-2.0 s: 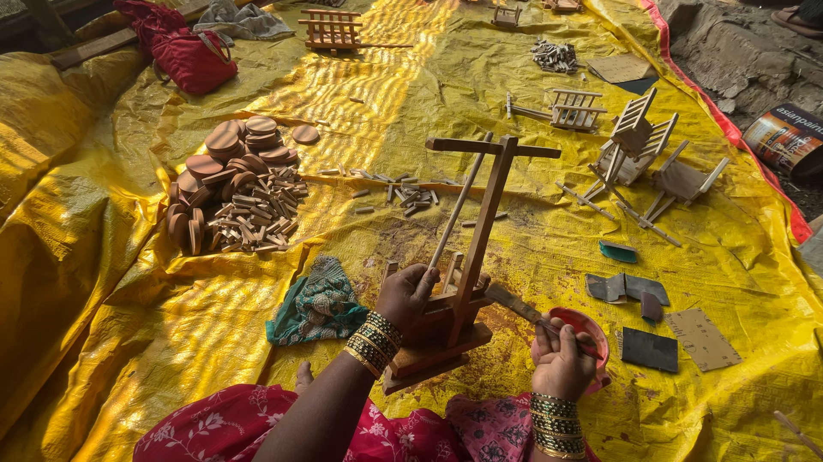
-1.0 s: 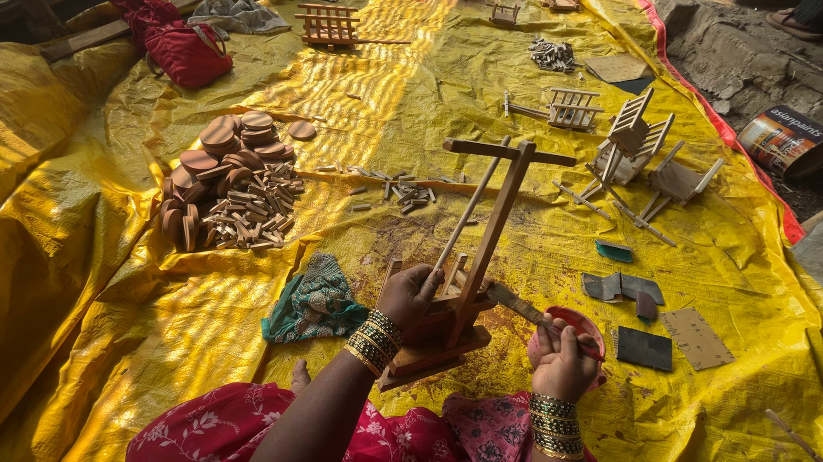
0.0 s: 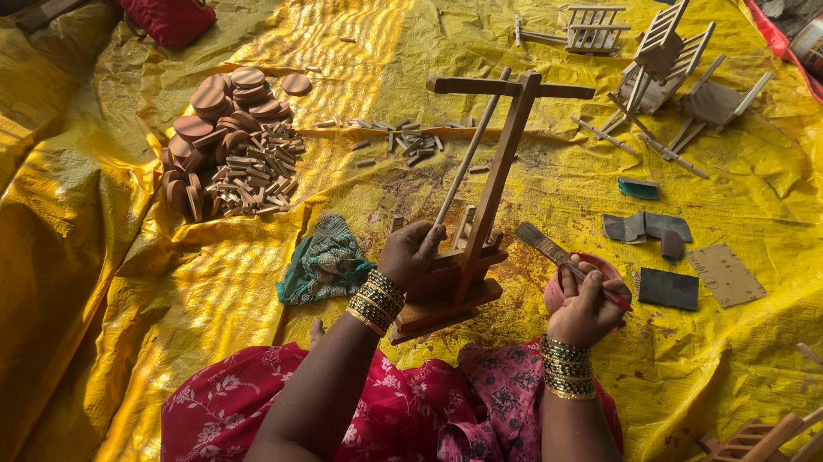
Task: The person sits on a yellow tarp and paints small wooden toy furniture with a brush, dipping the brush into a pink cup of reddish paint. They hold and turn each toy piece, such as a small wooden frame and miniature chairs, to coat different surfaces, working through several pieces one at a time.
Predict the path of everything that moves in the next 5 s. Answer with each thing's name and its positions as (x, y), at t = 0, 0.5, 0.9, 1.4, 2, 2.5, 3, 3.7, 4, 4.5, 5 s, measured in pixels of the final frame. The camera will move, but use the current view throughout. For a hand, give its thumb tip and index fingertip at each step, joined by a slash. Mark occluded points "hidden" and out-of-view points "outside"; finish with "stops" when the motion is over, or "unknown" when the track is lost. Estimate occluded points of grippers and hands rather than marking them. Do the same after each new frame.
red-handled paintbrush: (567, 262) (544, 273) (517, 281) (533, 281) (502, 291) (476, 292) (488, 297) (481, 312) (588, 281) (529, 283) (553, 283)
left hand: (442, 230)/(439, 244) (443, 220)/(445, 225) (450, 219)/(453, 227) (446, 218)/(450, 224) (447, 234)/(450, 233) (451, 238)/(455, 234) (464, 243)/(467, 237) (459, 240)/(462, 236) (447, 239)/(450, 233) stops
right hand: (595, 277)/(601, 280) (570, 283)/(580, 288) (545, 279)/(557, 279) (565, 283)/(579, 284) (512, 300)/(525, 306) (487, 337)/(482, 344) (501, 340)/(495, 344) (506, 348)/(508, 361) (611, 302)/(626, 312) (553, 286)/(566, 291) (560, 287)/(572, 295)

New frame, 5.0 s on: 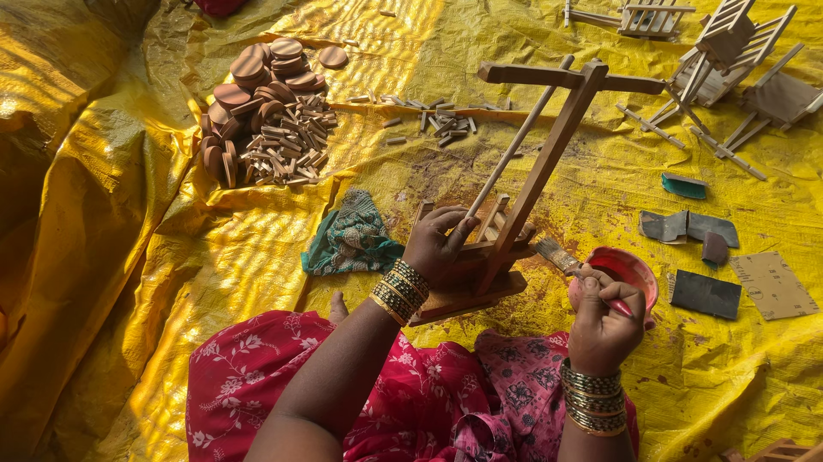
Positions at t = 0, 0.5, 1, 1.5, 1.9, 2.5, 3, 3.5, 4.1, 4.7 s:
wooden toy cart: (478, 257) (476, 256) (474, 254) (474, 255) (475, 253) (476, 249) (479, 249) (464, 247) stops
red-handled paintbrush: (583, 275) (559, 272) (564, 272) (560, 269) (562, 267) (593, 255) (567, 265) (580, 293) (588, 305) (467, 299)
left hand: (474, 224)/(473, 217) (471, 224)/(471, 217) (471, 221)/(470, 214) (474, 217)/(471, 211) (475, 213)/(474, 210) (470, 208)/(469, 208) (476, 219)/(474, 219) (438, 206)/(443, 207) (439, 234)/(442, 234) (431, 225)/(437, 229)
right hand: (591, 279)/(603, 288) (582, 276)/(598, 282) (590, 273)/(603, 283) (585, 273)/(596, 281) (589, 269)/(601, 277) (611, 261)/(622, 274) (586, 274)/(595, 282) (616, 295)/(624, 302) (614, 305)/(619, 316) (471, 308)/(479, 306)

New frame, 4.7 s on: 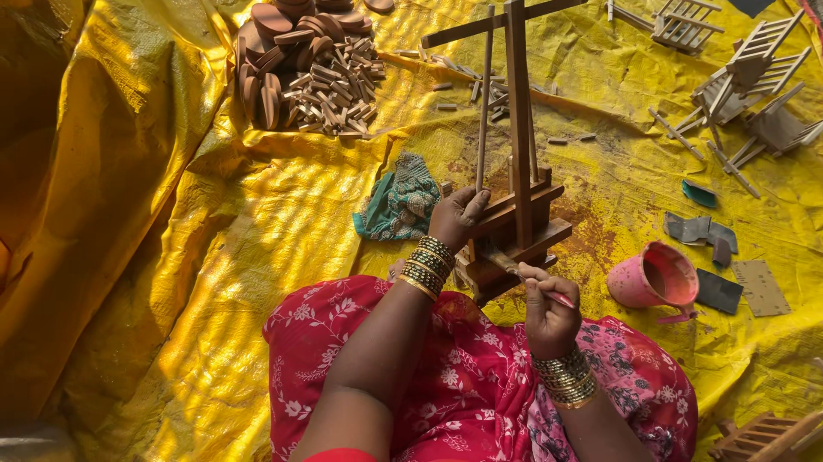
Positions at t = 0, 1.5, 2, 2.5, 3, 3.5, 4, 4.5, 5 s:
wooden toy cart: (514, 218) (516, 226) (506, 226) (489, 230) (473, 238) (472, 238) (489, 226) stops
red-handled paintbrush: (527, 275) (555, 291) (557, 281) (533, 313) (561, 291) (536, 297) (497, 320) (564, 270) (543, 273)
left hand: (486, 195)/(484, 200) (481, 207)/(486, 198) (467, 216)/(470, 202) (441, 216)/(446, 207) (429, 222)/(428, 210) (430, 220)/(430, 207) (453, 213)/(450, 202) stops
right hand: (530, 283)/(542, 282) (566, 308)/(579, 310) (580, 289)/(590, 290) (551, 324)/(561, 327) (558, 298)/(564, 303) (534, 308)/(537, 310) (503, 330)/(500, 328) (583, 278)/(592, 283) (565, 282)/(572, 285)

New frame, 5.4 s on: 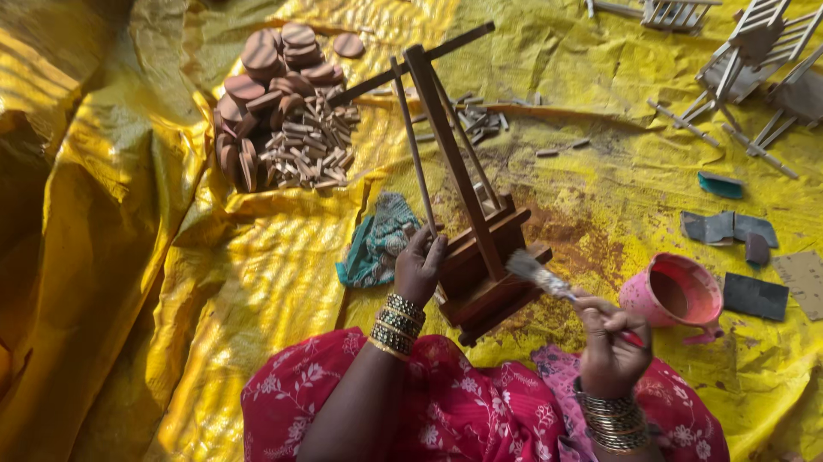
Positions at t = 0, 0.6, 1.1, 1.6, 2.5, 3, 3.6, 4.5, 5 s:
red-handled paintbrush: (572, 295) (579, 278) (562, 268) (550, 270) (568, 262) (554, 273) (575, 267) (558, 280) (620, 266)
right hand: (586, 314)/(602, 323) (597, 288)/(612, 294) (576, 282)/(590, 287) (559, 280)/(568, 282) (580, 278)/(585, 273) (569, 286)/(571, 283) (581, 281)/(587, 279) (568, 291)/(573, 289) (644, 276)/(655, 282)

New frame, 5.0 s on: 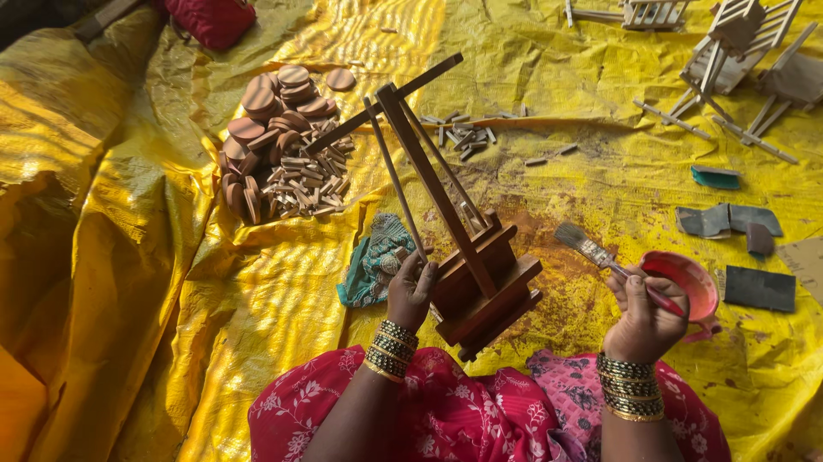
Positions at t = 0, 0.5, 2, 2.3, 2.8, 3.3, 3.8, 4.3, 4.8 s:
wooden toy cart: (473, 266) (472, 274) (473, 262) (480, 239) (471, 232) (481, 235) (490, 258) (488, 277) (486, 286)
red-handled paintbrush: (615, 267) (633, 257) (611, 254) (610, 255) (622, 254) (619, 256) (613, 255) (585, 253) (573, 258)
left hand: (434, 265)/(430, 248) (400, 230)/(412, 221) (377, 160)/(370, 176) (417, 169)/(400, 173) (419, 172)/(412, 183) (392, 197)/(389, 201) (403, 228)/(405, 236) (393, 245)/(395, 247) (424, 270)/(427, 277)
right hand: (639, 276)/(651, 281) (656, 275)/(670, 274) (637, 265)/(646, 261) (636, 264)/(644, 261) (648, 266)/(656, 263) (647, 265)/(655, 262) (643, 267)/(650, 264) (614, 261)/(621, 258) (597, 265)/(603, 260)

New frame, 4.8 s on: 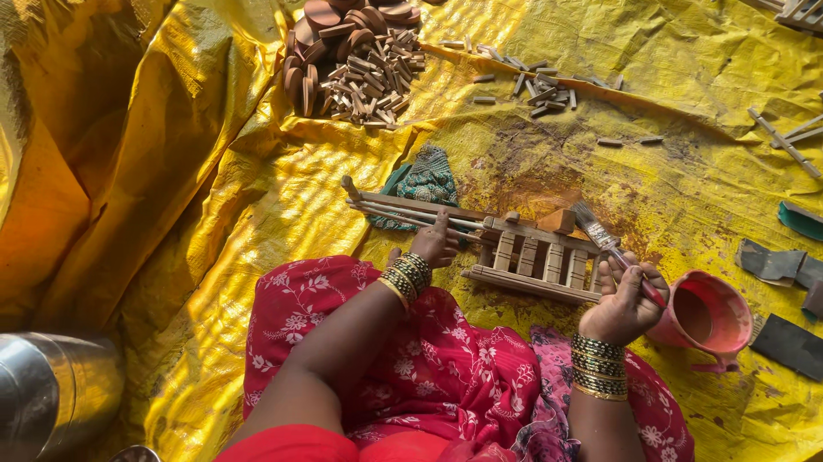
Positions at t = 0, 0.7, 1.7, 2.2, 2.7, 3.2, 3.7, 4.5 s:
wooden toy cart: (514, 252) (518, 261) (518, 261) (513, 260) (531, 261) (542, 250) (527, 230) (533, 241)
red-handled paintbrush: (616, 253) (617, 261) (607, 260) (616, 266) (735, 305) (739, 345) (713, 339) (717, 343)
green patterned rag: (417, 189) (423, 178) (415, 167) (427, 177) stops
left hand: (457, 216)/(457, 224) (442, 201)/(433, 201) (400, 133)/(398, 126) (435, 255)/(436, 210) (447, 223)/(455, 217) (450, 222)/(453, 221) (439, 226)/(433, 221) (439, 222)/(440, 220)
right hand: (639, 268)/(647, 265) (644, 277)/(650, 274) (631, 275)/(633, 274) (639, 283)/(643, 281) (775, 333)/(775, 330) (745, 337)/(752, 336) (703, 332)/(713, 330) (709, 334)/(721, 334)

